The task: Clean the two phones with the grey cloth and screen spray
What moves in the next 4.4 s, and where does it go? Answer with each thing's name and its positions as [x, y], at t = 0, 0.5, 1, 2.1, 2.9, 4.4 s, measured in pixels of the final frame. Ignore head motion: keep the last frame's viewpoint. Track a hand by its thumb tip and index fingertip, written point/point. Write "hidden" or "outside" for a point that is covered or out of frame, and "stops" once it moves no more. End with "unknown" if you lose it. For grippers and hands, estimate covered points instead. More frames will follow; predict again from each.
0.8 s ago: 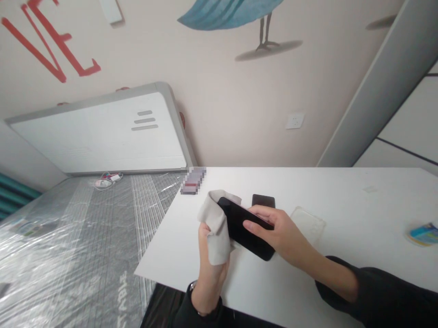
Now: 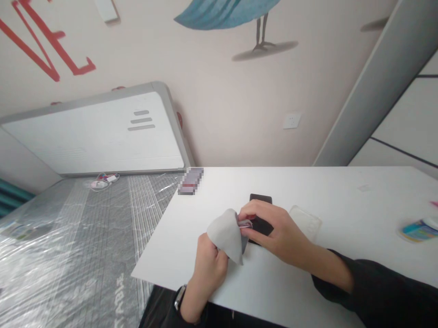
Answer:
lilac smartphone: [242, 228] [241, 245] [238, 250] [234, 251] [243, 240] [237, 225]
grey cleaning cloth: [227, 234] [224, 254] [223, 257] [231, 270] [234, 268] [209, 253]
left hand: [228, 237]/[238, 244] [230, 252]/[227, 272] [224, 256]/[226, 279] [228, 262]/[230, 268] [224, 257]/[226, 266] [201, 250]/[202, 262]
right hand: [238, 226]/[240, 225] [237, 249]/[236, 246] [237, 256]/[235, 251] [234, 257]/[243, 254] [243, 234]/[251, 243] [259, 209]/[252, 222]

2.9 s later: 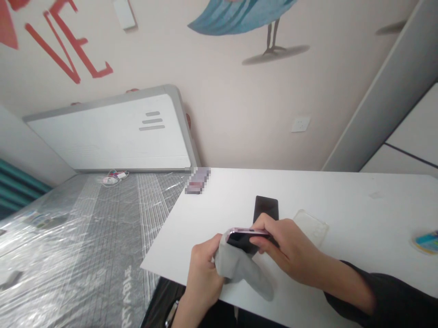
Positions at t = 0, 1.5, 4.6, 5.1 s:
lilac smartphone: [249, 239] [243, 224] [252, 256] [269, 237]
grey cleaning cloth: [239, 265] [216, 249] [234, 244] [261, 268]
left hand: [230, 254]/[231, 262] [208, 245]/[209, 257] [247, 234]/[252, 226] [285, 245]/[273, 225]
right hand: [250, 231]/[257, 241] [266, 209]/[258, 222] [246, 216]/[240, 212] [244, 225]/[248, 189]

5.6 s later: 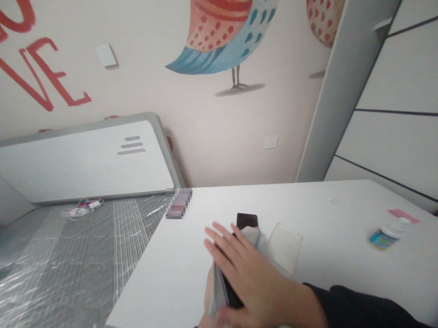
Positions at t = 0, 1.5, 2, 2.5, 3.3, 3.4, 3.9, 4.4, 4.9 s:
lilac smartphone: [231, 278] [238, 258] [230, 270] [238, 275] [346, 146] [370, 139] [360, 143] [234, 226] [194, 270]
grey cleaning cloth: [220, 278] [230, 288] [228, 292] [226, 295] [269, 196] [288, 197] [301, 209] stops
clear phone case: [283, 248] [283, 248] [283, 248] [283, 248] [283, 248] [283, 248] [301, 271] [202, 274] [198, 263]
left hand: [239, 258]/[241, 243] [237, 255]/[237, 253] unknown
right hand: [214, 311]/[201, 241] [239, 241]/[226, 229] [215, 291]/[209, 225] [225, 272]/[225, 237] [346, 132]/[401, 130] [369, 125]/outside [367, 126]/[381, 116] [235, 219]/[244, 212] [201, 284]/[192, 289]

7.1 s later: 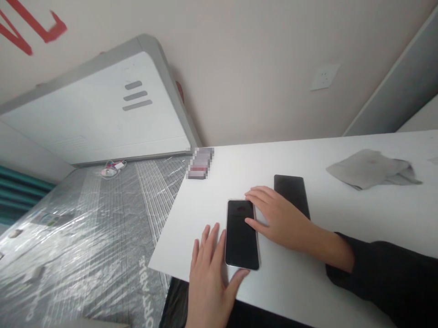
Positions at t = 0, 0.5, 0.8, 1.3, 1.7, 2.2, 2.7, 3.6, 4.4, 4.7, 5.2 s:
lilac smartphone: [242, 233] [239, 220] [237, 219] [236, 213] [241, 218] [242, 220] [245, 221] [241, 219] [244, 221] [242, 222] [241, 225]
grey cleaning cloth: [370, 169] [370, 169] [370, 169] [370, 169] [370, 169] [370, 169] [350, 169] [246, 239] [245, 226] [246, 198] [243, 202]
clear phone case: [242, 234] [245, 223] [244, 222] [243, 216] [252, 227] hidden hidden hidden hidden hidden hidden
left hand: [236, 264]/[227, 231] [256, 255]/[236, 223] [238, 249]/[230, 223] [233, 238]/[219, 217] [233, 241]/[226, 215] [247, 247]/[232, 217] [245, 247]/[225, 210] [243, 250]/[217, 213] [241, 250]/[216, 214] stops
right hand: [246, 215]/[243, 201] [246, 238]/[233, 202] [247, 244]/[234, 197] [247, 247]/[236, 195] [253, 210]/[246, 181] [276, 184]/[265, 183] [358, 161]/[349, 163] [257, 269]/[233, 230] [260, 275]/[236, 229] [252, 253]/[236, 219] [248, 263]/[232, 223]

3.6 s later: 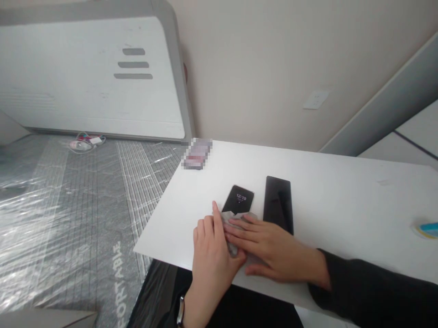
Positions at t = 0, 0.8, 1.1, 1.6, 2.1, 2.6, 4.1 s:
grey cleaning cloth: [236, 229] [239, 216] [243, 191] [239, 194] [240, 194] [236, 197] [240, 203]
right hand: [246, 254]/[227, 220] [249, 259]/[230, 219] [244, 240]/[229, 210] [239, 248]/[226, 213] [242, 250]/[227, 212] [240, 252]/[223, 214] [246, 236]/[231, 217]

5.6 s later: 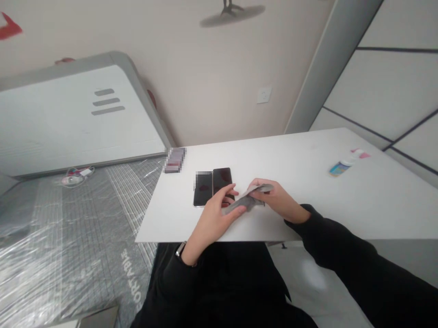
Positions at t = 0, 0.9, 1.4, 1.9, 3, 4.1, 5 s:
grey cleaning cloth: [248, 198] [259, 191] [263, 167] [261, 190] [258, 188] stops
screen spray bottle with blue label: [342, 167] [342, 167] [342, 167] [342, 167] [292, 187] [281, 187] [283, 189]
left hand: [242, 208]/[237, 188] [250, 179]/[238, 194] [259, 182]/[264, 180] [253, 200]/[247, 176] [204, 206]/[194, 190] [208, 206]/[196, 189] [208, 206]/[198, 189]
right hand: [246, 192]/[250, 196] [279, 171]/[275, 180] [294, 169]/[285, 172] [263, 187]/[259, 171] [290, 174]/[279, 158] [269, 189]/[260, 177] [271, 187]/[263, 184]

